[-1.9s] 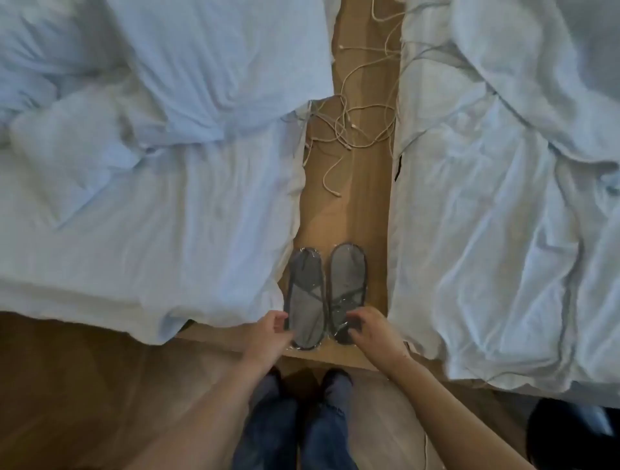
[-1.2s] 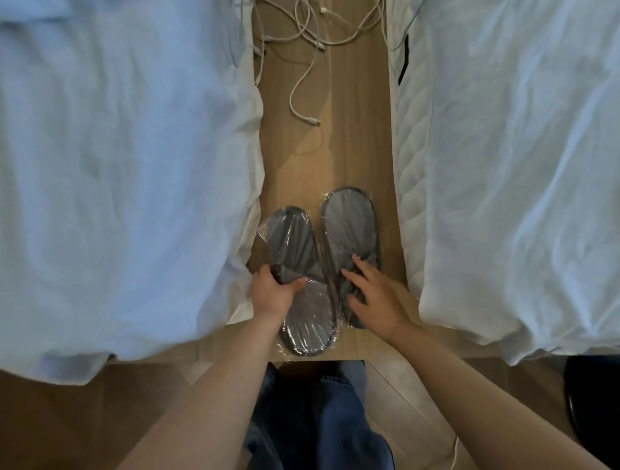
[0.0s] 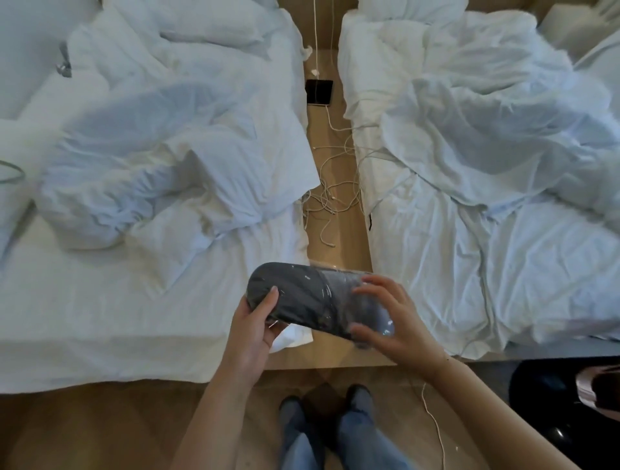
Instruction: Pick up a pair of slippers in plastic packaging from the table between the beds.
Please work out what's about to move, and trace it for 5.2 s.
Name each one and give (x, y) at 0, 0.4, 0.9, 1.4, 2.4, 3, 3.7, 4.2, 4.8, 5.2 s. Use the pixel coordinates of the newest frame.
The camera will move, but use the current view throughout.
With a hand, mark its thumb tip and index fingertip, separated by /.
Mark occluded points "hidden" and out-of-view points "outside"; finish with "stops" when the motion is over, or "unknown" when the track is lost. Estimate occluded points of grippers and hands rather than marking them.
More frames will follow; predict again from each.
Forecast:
grey slipper: (320, 300) (324, 309) (315, 294) (313, 286) (341, 297) (345, 265) (343, 313) (354, 319) (339, 329) (358, 332)
clear plastic wrapper: (320, 300) (327, 310) (317, 294) (315, 285) (340, 297) (349, 265) (347, 316) (355, 321) (339, 329) (358, 332)
left hand: (277, 289)/(273, 281) (272, 301)/(268, 287) (250, 295)/(248, 280) (249, 298)/(247, 286) (283, 266)/(283, 259) (283, 277)/(273, 259) (299, 278)/(295, 261) (295, 266)/(297, 269) (262, 273)/(269, 283) (295, 296)/(296, 299)
right hand: (350, 328)/(351, 290) (357, 295)/(356, 280) (380, 248)/(370, 246) (382, 238)/(372, 242) (355, 279)/(353, 270) (364, 278)/(366, 271) (324, 279)/(324, 275) (326, 283)/(329, 282) (318, 299)/(322, 296) (341, 294)/(343, 291)

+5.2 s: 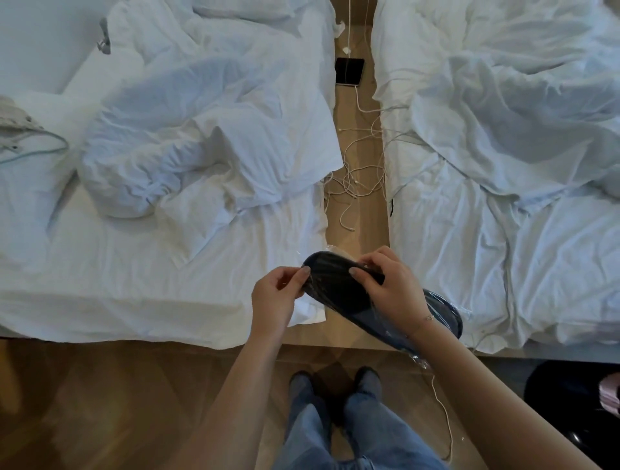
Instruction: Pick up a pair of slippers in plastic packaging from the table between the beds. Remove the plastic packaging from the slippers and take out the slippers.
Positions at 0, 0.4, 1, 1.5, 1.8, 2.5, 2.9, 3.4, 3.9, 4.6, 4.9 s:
grey slipper: (366, 308) (368, 302) (370, 297) (382, 293) (361, 270) (294, 265) (254, 268) (294, 260) (301, 263) (362, 261) (360, 277)
clear plastic wrapper: (366, 308) (367, 302) (371, 300) (384, 299) (373, 275) (378, 277) (382, 275) (353, 275) (342, 287) stops
left hand: (307, 269)/(307, 272) (301, 250)/(301, 249) (305, 253)/(314, 254) (338, 246)/(335, 246) (303, 242)/(308, 248) (231, 259)/(233, 260) (220, 285)/(220, 288) (275, 278)/(275, 277) (284, 277)/(283, 274) (344, 299)/(343, 292) (336, 280)/(352, 290)
right hand: (351, 269)/(354, 268) (351, 261)/(357, 261) (378, 254)/(366, 256) (382, 253)/(372, 252) (401, 247)/(393, 233) (438, 275)/(434, 274) (431, 285)/(426, 286) (359, 302)/(361, 306) (346, 307)/(356, 316) (379, 248)/(381, 252) (378, 259)/(372, 259)

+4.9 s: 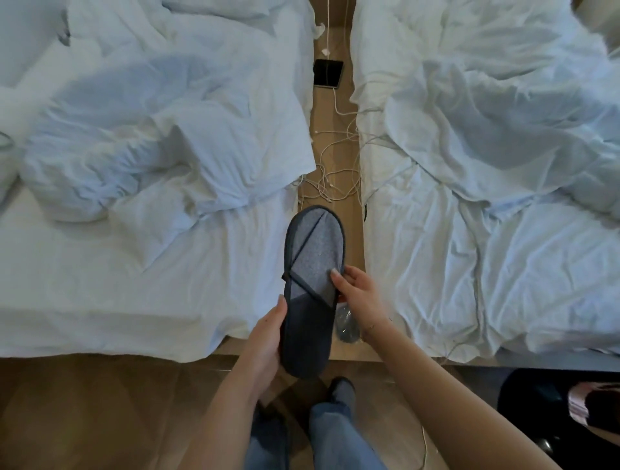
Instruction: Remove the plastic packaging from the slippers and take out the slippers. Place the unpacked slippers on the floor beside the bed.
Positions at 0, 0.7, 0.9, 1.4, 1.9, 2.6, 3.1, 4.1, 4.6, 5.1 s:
grey slipper: (312, 291) (183, 353) (167, 367) (122, 395) (35, 399) (54, 405) (80, 389) (67, 400) (40, 379) (40, 379)
grey slipper: (289, 281) (92, 355) (50, 379) outside outside outside (26, 396) (25, 378) (9, 379) (12, 376)
left hand: (284, 295)/(302, 305) (68, 359)/(69, 388) (14, 384)/(36, 374) outside outside outside (11, 401)/(15, 402) (10, 394)/(16, 379) outside outside
right hand: (332, 271)/(326, 270) (170, 354)/(172, 346) (146, 364)/(165, 352) (90, 366)/(110, 368) outside/(15, 404) (23, 413)/(30, 414) (50, 406)/(51, 406) (47, 406)/(56, 396) (10, 384)/(17, 376) outside

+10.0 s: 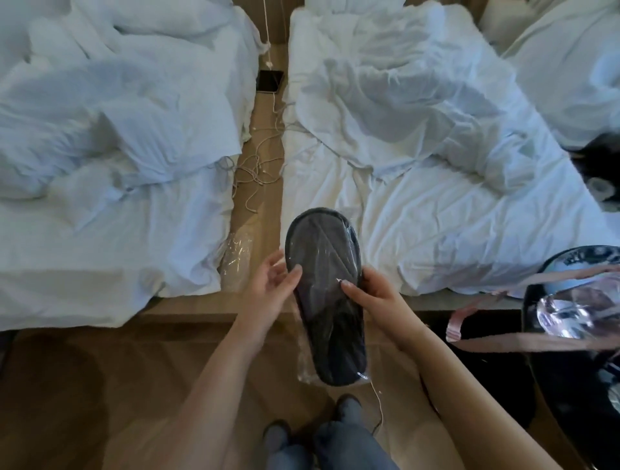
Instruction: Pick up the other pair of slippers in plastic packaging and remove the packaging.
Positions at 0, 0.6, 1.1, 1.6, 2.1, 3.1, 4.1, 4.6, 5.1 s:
stacked pair of grey slippers: (327, 296) (346, 302) (329, 278) (336, 287) (356, 298) (362, 331) (348, 342) (345, 274) (327, 273)
clear plastic wrapper: (327, 296) (346, 302) (328, 281) (336, 287) (356, 297) (362, 331) (348, 342) (345, 274) (327, 273)
left hand: (305, 265)/(290, 251) (322, 324)/(332, 300) (270, 255)/(270, 243) (262, 238)/(263, 232) (295, 246)/(300, 245) (313, 248)/(309, 236) (279, 256)/(280, 254) (312, 228)/(312, 243) (277, 190)/(281, 204)
right hand: (344, 284)/(338, 277) (367, 268)/(332, 287) (353, 307)/(343, 297) (369, 323)/(352, 305) (363, 268)/(356, 272) (358, 278)/(369, 305) (333, 288)/(341, 304) (349, 274)/(354, 279) (313, 222)/(317, 225)

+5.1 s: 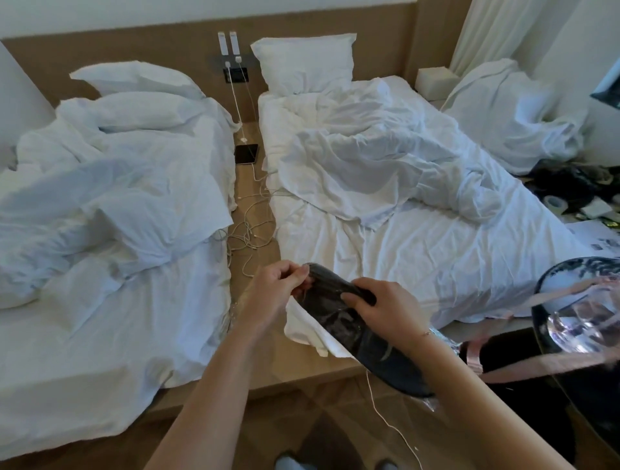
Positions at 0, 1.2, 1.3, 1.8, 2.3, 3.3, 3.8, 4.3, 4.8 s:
stacked pair of grey slippers: (358, 334) (330, 332) (332, 333) (332, 324) (313, 316) (200, 296) (184, 272) (194, 286) (211, 276)
clear plastic wrapper: (358, 334) (331, 331) (334, 332) (332, 326) (322, 323) (305, 293) (256, 288) (253, 317) (240, 311)
left hand: (305, 267)/(311, 279) (238, 268)/(237, 273) (230, 263)/(225, 270) (240, 264)/(243, 258) (248, 277)/(249, 272) (134, 299)/(135, 301) (169, 293)/(164, 295) (181, 302)/(179, 304) (194, 291)/(193, 292)
right hand: (344, 291)/(345, 292) (310, 282)/(309, 289) (308, 282)/(308, 296) (316, 278)/(315, 296) (302, 282)/(297, 274) (350, 285)/(347, 287) (285, 303)/(284, 304) (259, 330)/(266, 336) (252, 310)/(262, 303)

